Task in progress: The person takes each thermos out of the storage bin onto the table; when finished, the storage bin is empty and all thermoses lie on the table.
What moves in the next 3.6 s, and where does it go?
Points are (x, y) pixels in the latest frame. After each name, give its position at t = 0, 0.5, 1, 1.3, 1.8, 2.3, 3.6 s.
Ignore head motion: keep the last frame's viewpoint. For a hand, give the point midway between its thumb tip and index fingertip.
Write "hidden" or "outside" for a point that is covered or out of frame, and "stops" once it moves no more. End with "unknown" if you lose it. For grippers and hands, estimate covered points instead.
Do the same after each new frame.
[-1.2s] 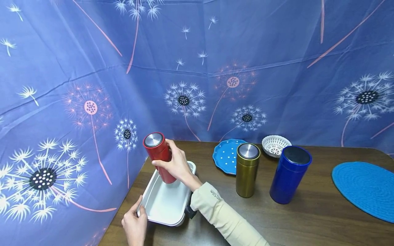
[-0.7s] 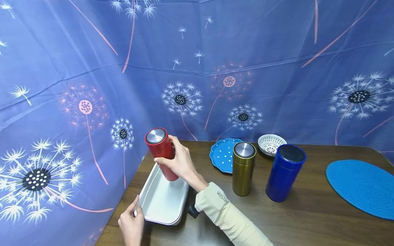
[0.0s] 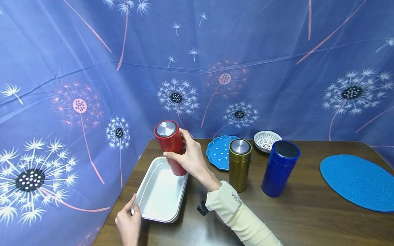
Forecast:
red thermos with silver lid: (172, 148) (185, 147) (195, 150) (198, 153) (201, 160) (203, 163) (204, 164)
right hand: (172, 142) (186, 141) (196, 144) (199, 148) (202, 154) (205, 157) (207, 158)

